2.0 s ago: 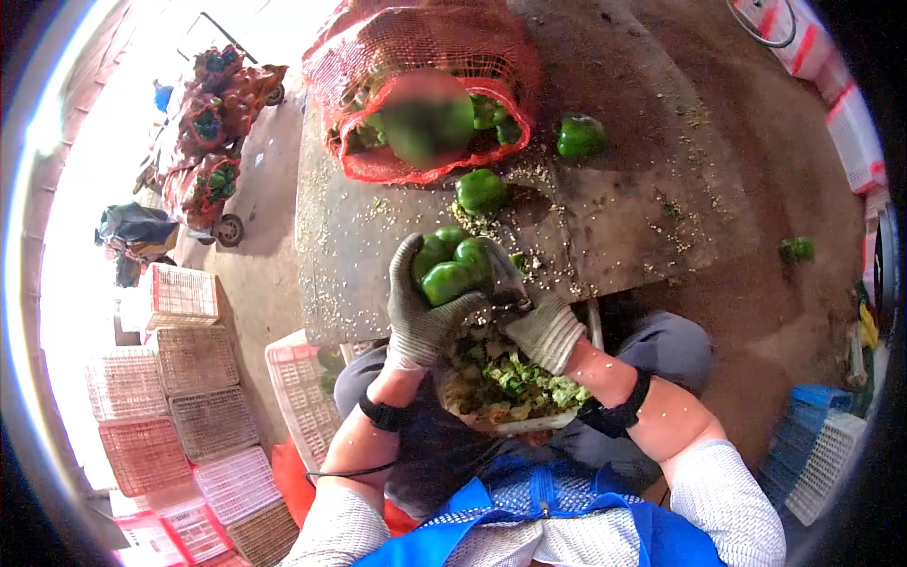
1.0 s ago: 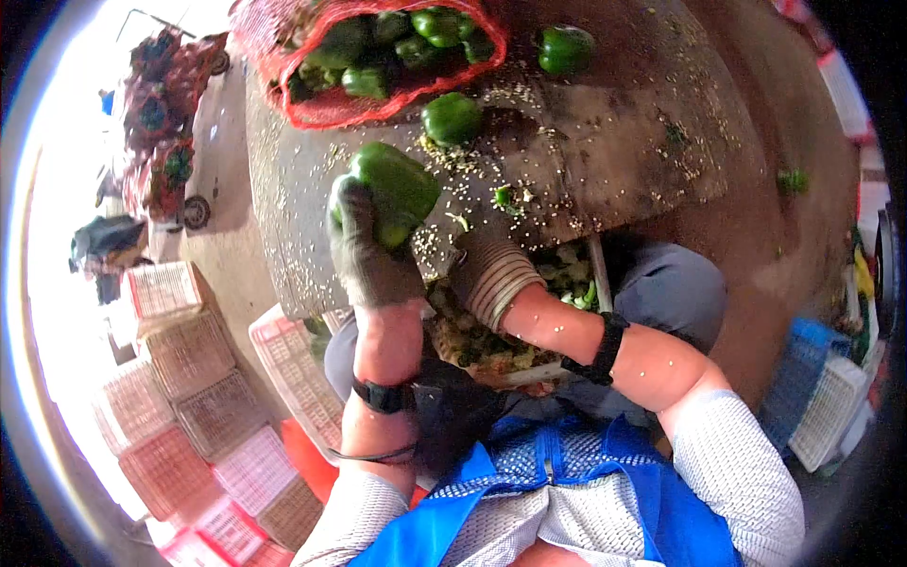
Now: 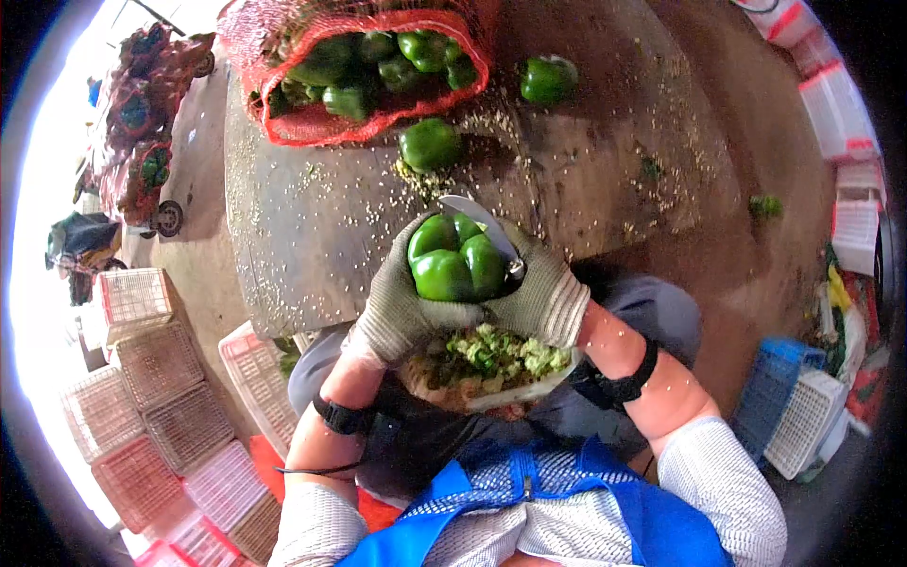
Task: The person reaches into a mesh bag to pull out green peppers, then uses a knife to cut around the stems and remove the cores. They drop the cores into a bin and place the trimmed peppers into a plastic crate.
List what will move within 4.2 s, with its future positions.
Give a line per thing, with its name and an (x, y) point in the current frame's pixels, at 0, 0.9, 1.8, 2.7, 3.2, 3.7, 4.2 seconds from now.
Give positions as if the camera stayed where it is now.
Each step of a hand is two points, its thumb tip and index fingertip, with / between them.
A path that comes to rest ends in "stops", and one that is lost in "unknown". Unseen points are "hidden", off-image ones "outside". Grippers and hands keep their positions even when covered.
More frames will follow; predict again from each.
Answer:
curved knife: (490, 230) (537, 234) (473, 198) (484, 267) (499, 240) (510, 221) (490, 213)
green bell pepper: (456, 259) (446, 302) (454, 267) (311, 378) hidden hidden hidden
green pepper half: hidden hidden (350, 260) (334, 233) (334, 233) (364, 194) (354, 178)
left hand: (481, 322)/(439, 218) (363, 275)/(419, 246) (340, 249)/(344, 204) (331, 426)/(311, 402) (267, 406)/(211, 388) (357, 206)/(370, 182) (362, 206)/(361, 177)
right hand: (467, 306)/(476, 221) (495, 348)/(477, 286) (477, 270)/(450, 250) (482, 328)/(430, 291) (524, 313)/(477, 281) (495, 269)/(479, 250) (463, 273)/(466, 231)

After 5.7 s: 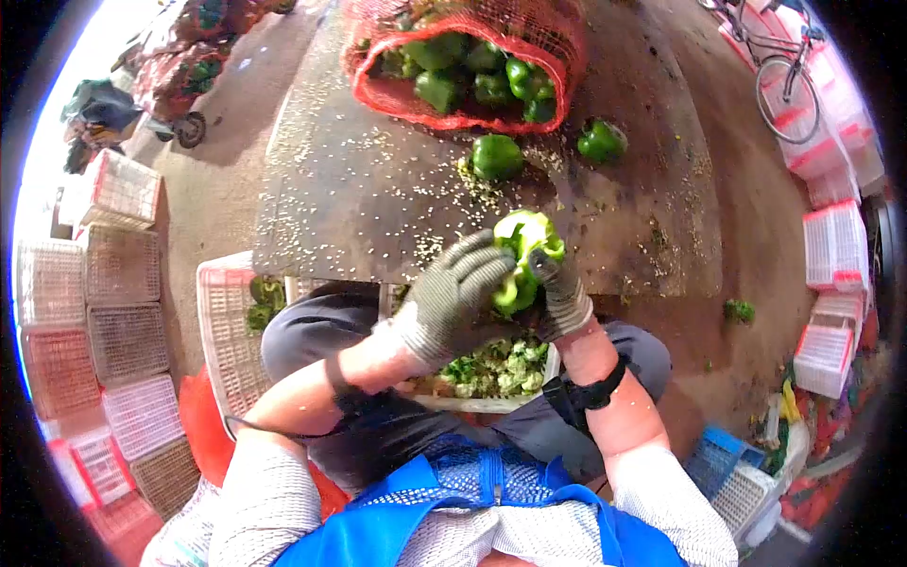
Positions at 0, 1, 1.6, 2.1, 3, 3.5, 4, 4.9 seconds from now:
curved knife: hidden (554, 231) (532, 249) (542, 233) (524, 248) (490, 253) (535, 214) (567, 235)
large green bell pepper: hidden hidden hidden hidden (431, 207) (481, 177) (465, 207) (508, 265)
green bell pepper: hidden hidden hidden (357, 144) (316, 150) stops
red mesh bag of peppers: (465, 54) (465, 54) (493, 13) (483, 26) stops
left hand: (501, 325)/(508, 264) (449, 41)/(443, 39) (468, 63)/(423, 41) (365, 117)/(381, 113) (443, 213)/(408, 163) (503, 205)/(455, 139) (432, 168)/(457, 171) (496, 273)/(509, 232)
right hand: (533, 252)/(513, 225) (527, 275)/(534, 208) (512, 285)/(516, 240) (524, 272)/(529, 245) (502, 289)/(497, 267) (469, 263)/(465, 247) (493, 258)/(499, 223) (527, 304)/(521, 258)

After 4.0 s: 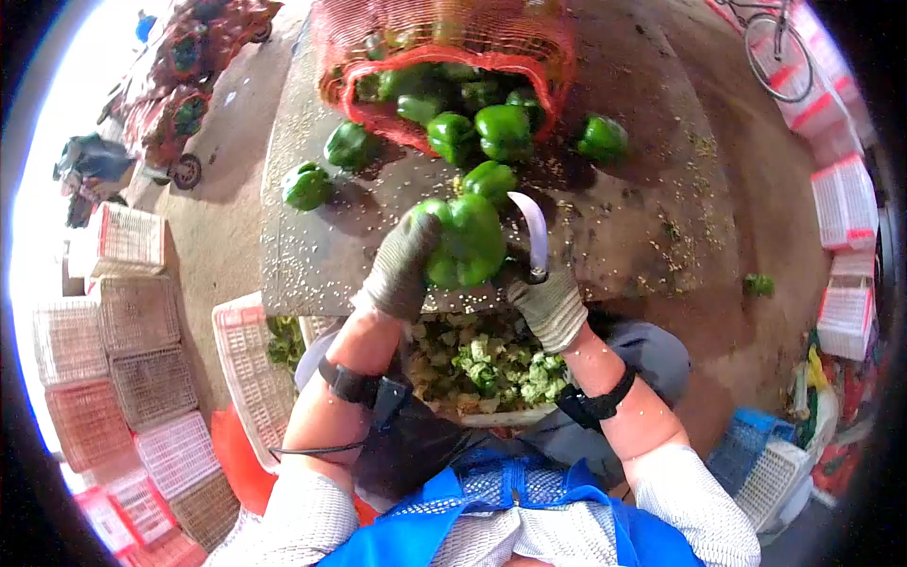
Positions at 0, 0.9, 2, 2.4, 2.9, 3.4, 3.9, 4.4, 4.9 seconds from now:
curved knife: (536, 234) (570, 257) (591, 215) (582, 209) (526, 262) (527, 265) (557, 218) (531, 250) (590, 296)
large green bell pepper: (459, 241) (511, 295) (534, 275) (534, 244) (508, 274) (505, 292) (508, 255) (489, 277) (250, 417)
left hand: (418, 208)/(448, 201) (499, 308)/(511, 256) (405, 207)/(420, 206) (510, 305)/(520, 250) (491, 327)/(502, 264) (504, 313)/(504, 312) (491, 318)/(483, 299) (472, 327)/(488, 300) (256, 424)/(227, 399)
right hand: (496, 287)/(499, 248) (534, 335)/(525, 285) (577, 275)/(533, 263) (574, 259)/(529, 245) (494, 304)/(513, 250) (504, 331)/(502, 242) (531, 266)/(513, 271) (512, 287)/(481, 276) (571, 342)/(519, 310)

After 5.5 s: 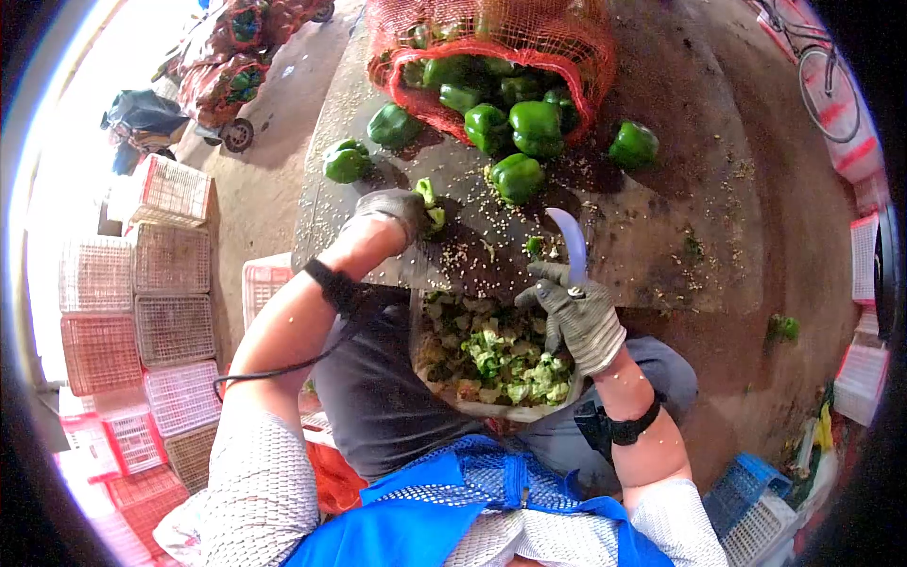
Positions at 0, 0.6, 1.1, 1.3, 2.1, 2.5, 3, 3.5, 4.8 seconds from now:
curved knife: (574, 248) (535, 251) (547, 221) (553, 218) (555, 202) (538, 242) (540, 240) (542, 238) (551, 233)
green pepper half: (428, 208) (432, 250) (494, 264) (511, 269) (514, 251) (492, 278) (277, 363) hidden hidden
green bell pepper: (346, 162) (346, 162) (346, 162) (346, 162) (346, 162) (346, 162) (346, 162) (361, 158) (464, 219)
left hand: (428, 216)/(416, 215) (419, 238)/(429, 238) (482, 252)/(496, 252) (501, 283)/(508, 294) (463, 331)/(480, 315) (452, 327)/(467, 305) (266, 336)/(234, 299) (371, 165)/(375, 138) (459, 190)/(456, 181)
right hand: (540, 283)/(532, 268) (507, 285)/(513, 267) (501, 271)/(511, 228) (500, 277)/(514, 228) (530, 237)/(514, 226) (522, 270)/(486, 256) (570, 293)/(533, 270) (506, 274)/(502, 266) (504, 274)/(522, 224)

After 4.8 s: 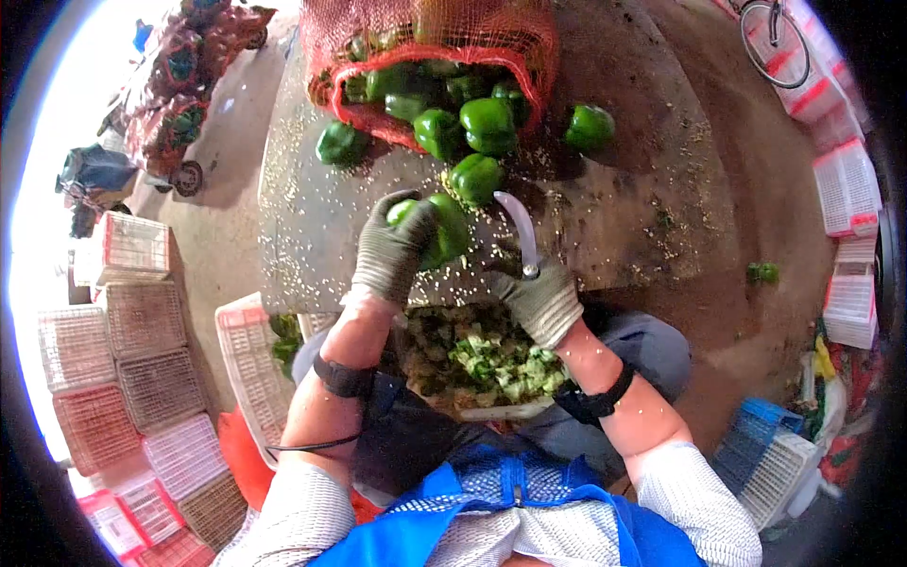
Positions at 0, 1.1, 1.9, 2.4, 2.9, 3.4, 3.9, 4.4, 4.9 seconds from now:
curved knife: (523, 232) (563, 219) (559, 222) (513, 271) (539, 210) (514, 259) (551, 276) (533, 255) (532, 250)
green bell pepper: (429, 231) (509, 271) (515, 264) (494, 312) (499, 260) (446, 322) hidden hidden hidden
green pepper half: hidden (328, 225) (375, 253) (375, 253) (375, 253) (375, 253) (375, 253) (373, 245) (504, 278)
left hand: (421, 204)/(415, 194) (282, 203)/(334, 177) (491, 292)/(496, 266) (469, 333)/(481, 316) (437, 373)/(458, 347) (403, 363)/(402, 336) (328, 358)/(310, 328) (382, 246)/(385, 246) (510, 300)/(533, 285)
right hand: (482, 283)/(491, 229) (519, 289)/(500, 277) (518, 273)/(510, 231) (476, 313)/(497, 247) (511, 253)/(488, 249) (517, 293)/(461, 292) (531, 317)/(487, 304) (505, 308)/(499, 264) (492, 321)/(503, 227)

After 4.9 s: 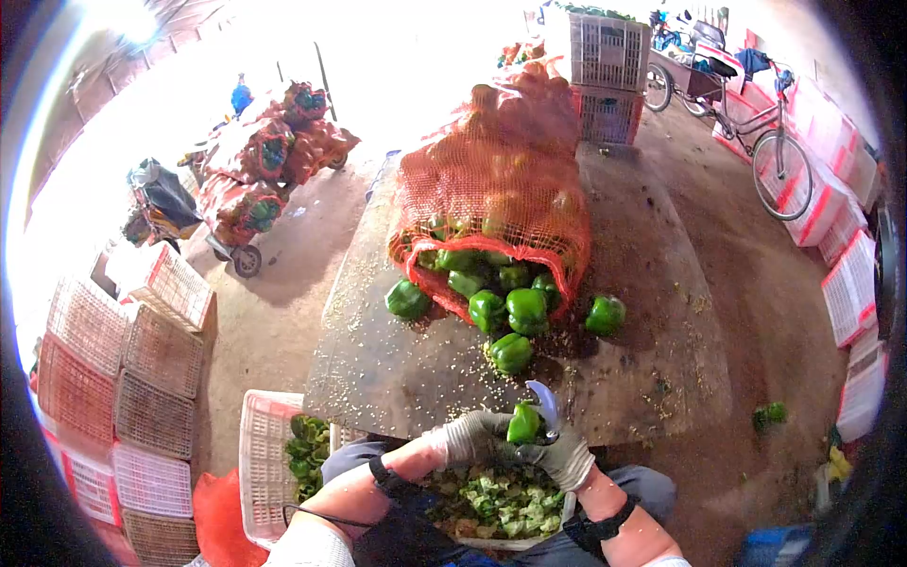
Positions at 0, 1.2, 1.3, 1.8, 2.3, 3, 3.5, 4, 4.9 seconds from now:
curved knife: (547, 407) (544, 386) (544, 385) (550, 397) (557, 414) (558, 401) (527, 416) (527, 412) (554, 408)
green pepper half: (524, 424) (521, 407) (517, 408) (530, 403) (301, 444) hidden hidden hidden hidden
dark green bell pepper: (408, 299) (408, 299) (408, 299) (408, 299) (408, 299) (414, 302) (435, 376) (499, 408) (506, 423)
left hand: (526, 439)/(544, 432) (502, 429)/(512, 412) (494, 417)/(500, 400) (506, 435)/(520, 396) (298, 470)/(287, 448) (439, 305)/(406, 272) (458, 401)/(437, 336) (534, 432)/(503, 365) (513, 448)/(516, 423)
right hand: (512, 452)/(529, 390) (516, 425)/(511, 415) (519, 423)/(513, 415) (536, 403)/(521, 398) (536, 441)/(509, 433) (526, 431)/(527, 410) (507, 442)/(504, 423) (504, 436)/(504, 409) (514, 449)/(522, 420)

